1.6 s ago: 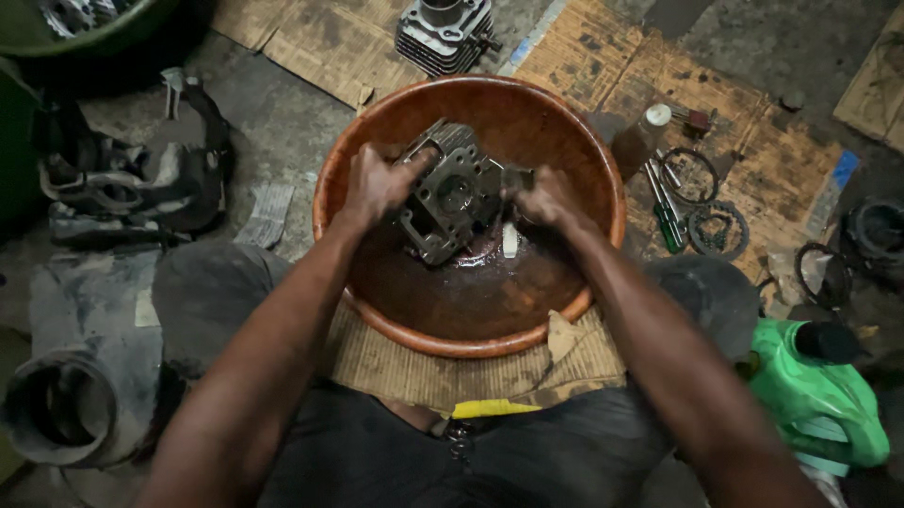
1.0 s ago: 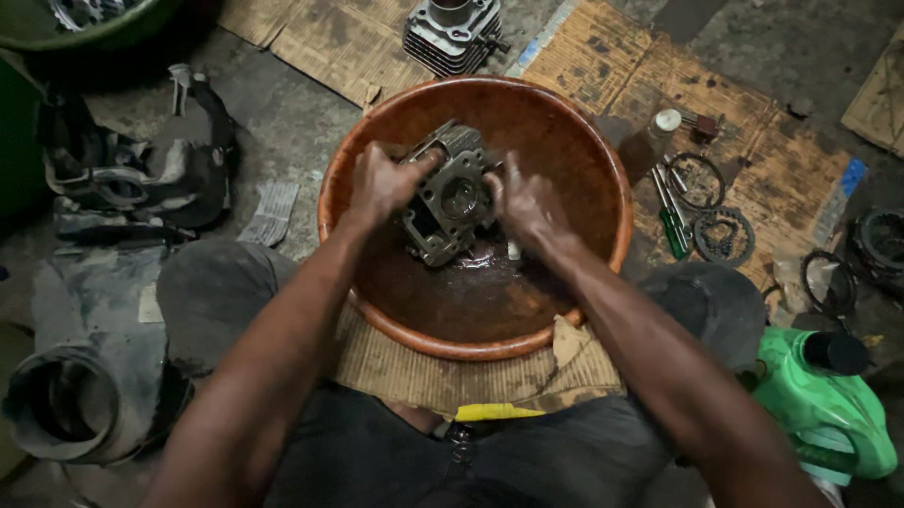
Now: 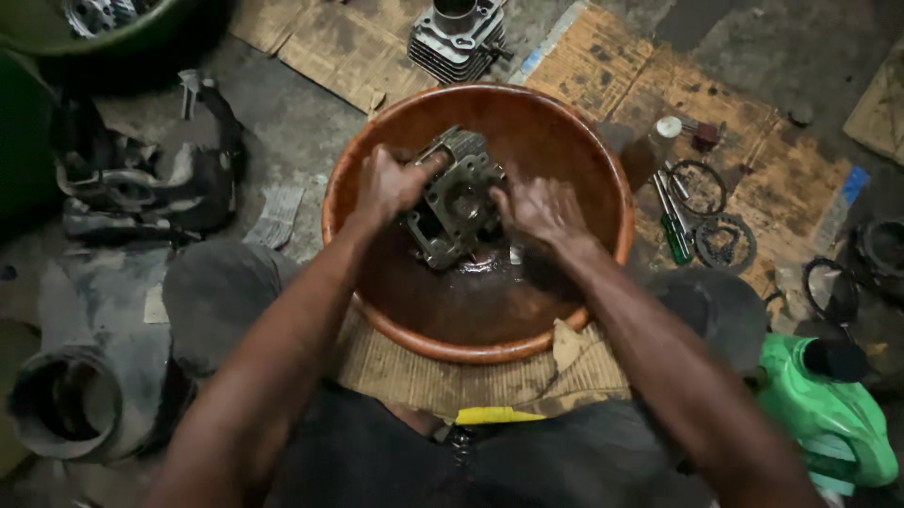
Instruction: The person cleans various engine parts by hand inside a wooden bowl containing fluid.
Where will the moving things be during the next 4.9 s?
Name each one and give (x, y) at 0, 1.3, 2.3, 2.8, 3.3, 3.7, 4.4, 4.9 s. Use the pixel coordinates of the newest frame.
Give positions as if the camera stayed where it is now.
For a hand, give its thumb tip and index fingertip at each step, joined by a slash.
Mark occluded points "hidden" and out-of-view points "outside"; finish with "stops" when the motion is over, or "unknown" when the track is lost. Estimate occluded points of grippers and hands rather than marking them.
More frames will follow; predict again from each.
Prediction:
finned metal cylinder head: (453, 198) (475, 199) (470, 193) (466, 199) (461, 197) (460, 194) (446, 201) (456, 200)
small scrubbing brush: (500, 183) (511, 176) (491, 135) (503, 143) (499, 178) (518, 152) (500, 156) (502, 164)
left hand: (442, 159)/(415, 161) (452, 239)/(461, 184) (474, 232)/(464, 174) (458, 248)/(470, 184) (437, 193)/(408, 104) (438, 170)/(421, 105) (437, 125)/(435, 111) (451, 126)/(449, 113)
right hand: (491, 190)/(507, 166) (514, 179)/(528, 192) (487, 148)/(490, 132) (491, 159)/(496, 143) (494, 187)/(494, 172) (515, 164)/(515, 160) (508, 166)/(526, 158) (509, 180)/(495, 148)

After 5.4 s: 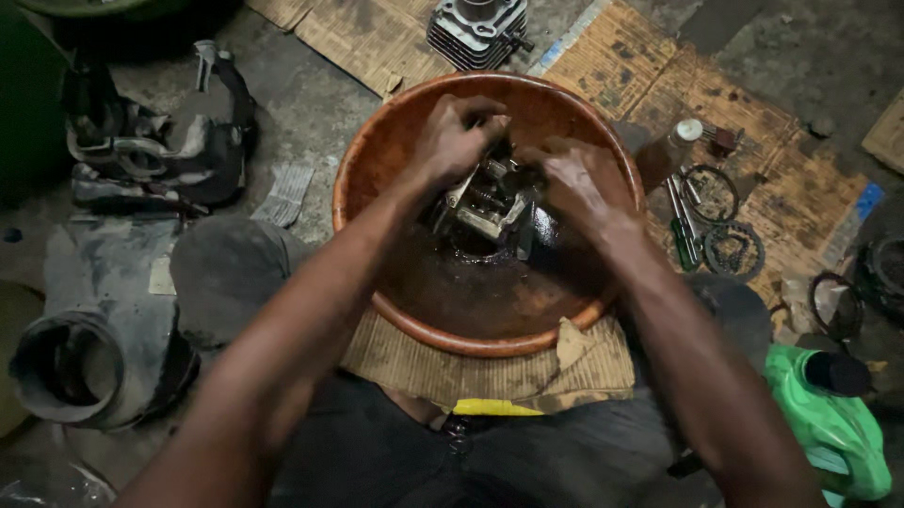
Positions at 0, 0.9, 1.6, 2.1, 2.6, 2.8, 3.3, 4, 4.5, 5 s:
finned metal cylinder head: (482, 202) (445, 180) (447, 184) (449, 182) (455, 197) (462, 205) (480, 199) (466, 202) (456, 187) (464, 201)
small scrubbing brush: (524, 167) (491, 220) (457, 234) (489, 232) (538, 161) (516, 167) (535, 169) (521, 172) (466, 146) (423, 157)
left hand: (504, 127)/(500, 115) (446, 137)/(383, 111) (428, 144)/(407, 151) (425, 142)/(409, 149) (408, 164)/(425, 175) (414, 172)/(439, 178) (434, 195)/(457, 201) (414, 179)/(438, 183) (405, 166)/(426, 171) (410, 164)/(441, 169)
right hand: (540, 180)/(527, 145) (486, 235)/(502, 238) (474, 255)/(478, 257) (498, 249)/(501, 250) (532, 178)/(550, 174) (520, 173)/(529, 171) (536, 179)/(549, 186) (516, 184)/(527, 174) (465, 150)/(457, 116) (443, 162)/(434, 149)

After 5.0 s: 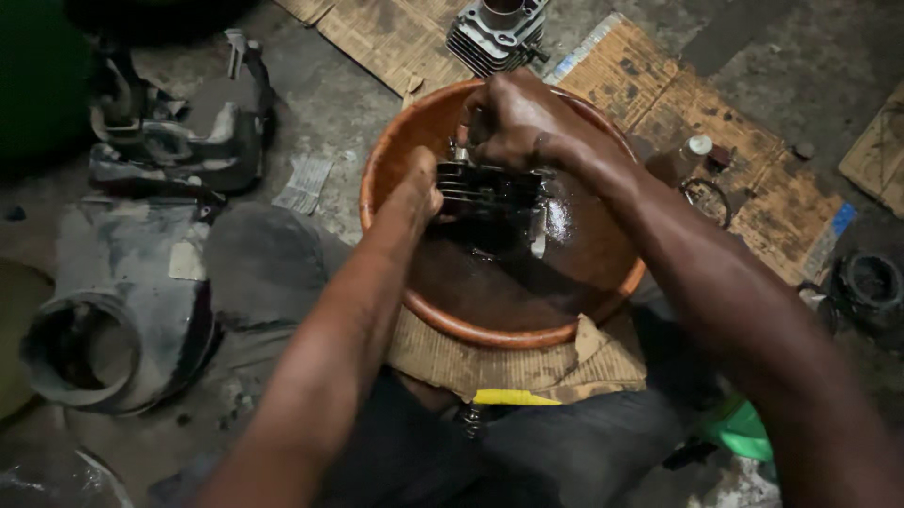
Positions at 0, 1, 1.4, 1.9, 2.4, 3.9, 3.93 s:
small scrubbing brush: (465, 137) (536, 153) (525, 169) (527, 162) (501, 167) (538, 177) (540, 179)
left hand: (434, 148)/(463, 155) (431, 171)/(450, 176) (431, 176)/(447, 181) (432, 172)/(453, 174) (433, 171)/(448, 176) (462, 163)/(440, 143) (462, 163)/(439, 141)
right hand: (484, 142)/(476, 129) (534, 163)/(531, 151) (524, 188)/(532, 174) (528, 171)/(519, 160) (501, 180)/(496, 179) (531, 194)/(528, 160) (538, 199)/(534, 163)

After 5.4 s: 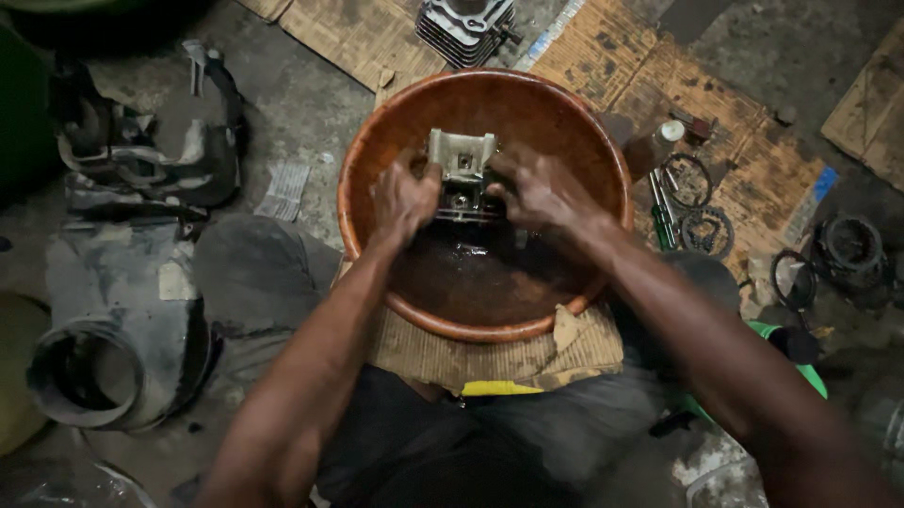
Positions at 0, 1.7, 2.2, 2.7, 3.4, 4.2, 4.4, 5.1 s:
finned metal cylinder head: (463, 178) (463, 187) (465, 180) (453, 184) (463, 203) (462, 207) (460, 214) (481, 185)
small scrubbing brush: (497, 175) (555, 199) (415, 168) (472, 171) (396, 162) (387, 170) (406, 175) (503, 181)
left hand: (436, 164)/(412, 147) (434, 174)/(407, 149) (439, 198)/(415, 154) (446, 204)/(422, 153) (430, 199)/(418, 172) (432, 202)/(391, 159) (436, 207)/(398, 156) (485, 208)/(470, 134)
right hand: (504, 185)/(492, 159) (547, 203)/(536, 169) (423, 190)/(421, 165) (458, 198)/(447, 181) (397, 179)/(394, 162) (397, 189)/(409, 182) (425, 196)/(418, 183) (513, 197)/(504, 164)

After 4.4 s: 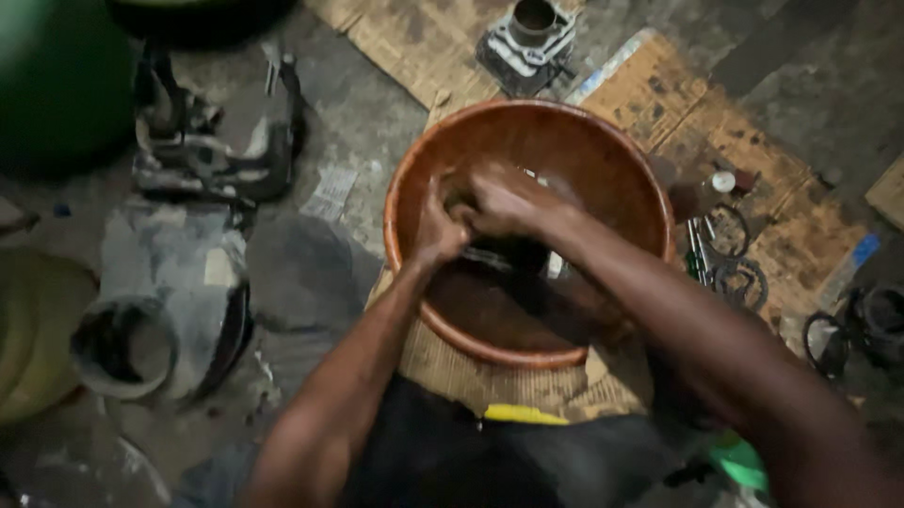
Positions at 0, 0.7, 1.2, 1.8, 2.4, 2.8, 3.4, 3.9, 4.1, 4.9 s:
finned metal cylinder head: (501, 237) (530, 212) (537, 210) (535, 211) (534, 214) (532, 192) (505, 191) (507, 192) (504, 201) (500, 198)
small scrubbing brush: (459, 193) (549, 211) (559, 210) (554, 184) (579, 175) (611, 164) (564, 199) (553, 168) (545, 181) (520, 176)
left hand: (479, 227)/(450, 174) (530, 234)/(525, 163) (544, 257)/(539, 172) (535, 265)/(557, 202) (510, 258)/(541, 200) (520, 236)/(513, 171) (506, 232)/(488, 169) (499, 244)/(497, 180) stops
right hand: (475, 215)/(469, 202) (557, 227)/(552, 195) (561, 221)/(557, 193) (547, 192)/(557, 184) (580, 185)/(582, 164) (603, 173)/(603, 164) (548, 208)/(555, 182) (544, 177)/(552, 166) (534, 181)/(544, 156) (521, 169)/(525, 173)

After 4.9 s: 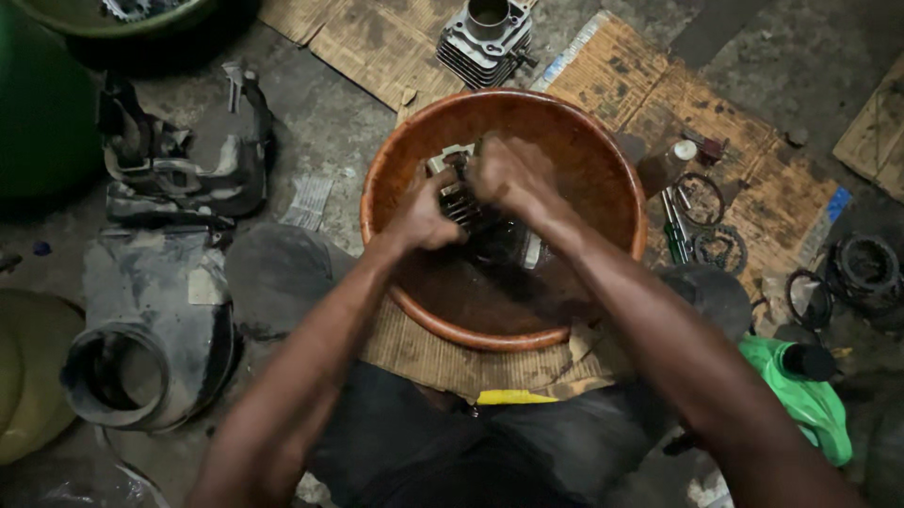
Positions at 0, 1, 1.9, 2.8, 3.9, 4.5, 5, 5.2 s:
small scrubbing brush: (473, 167) (499, 142) (477, 178) (496, 193) (490, 184) (511, 212) (484, 197) (496, 219)
left hand: (464, 234)/(458, 172) (465, 230)/(455, 172) (442, 162)/(445, 162) (441, 169)/(443, 165) (449, 177)/(452, 176) (450, 189)/(452, 181) stops
right hand: (472, 160)/(479, 163) (495, 132)/(501, 142) (471, 178)/(472, 146) (493, 207)/(505, 208) (487, 189)/(495, 186) (524, 220)/(530, 219) (486, 212)/(484, 223) (507, 218)/(505, 235)

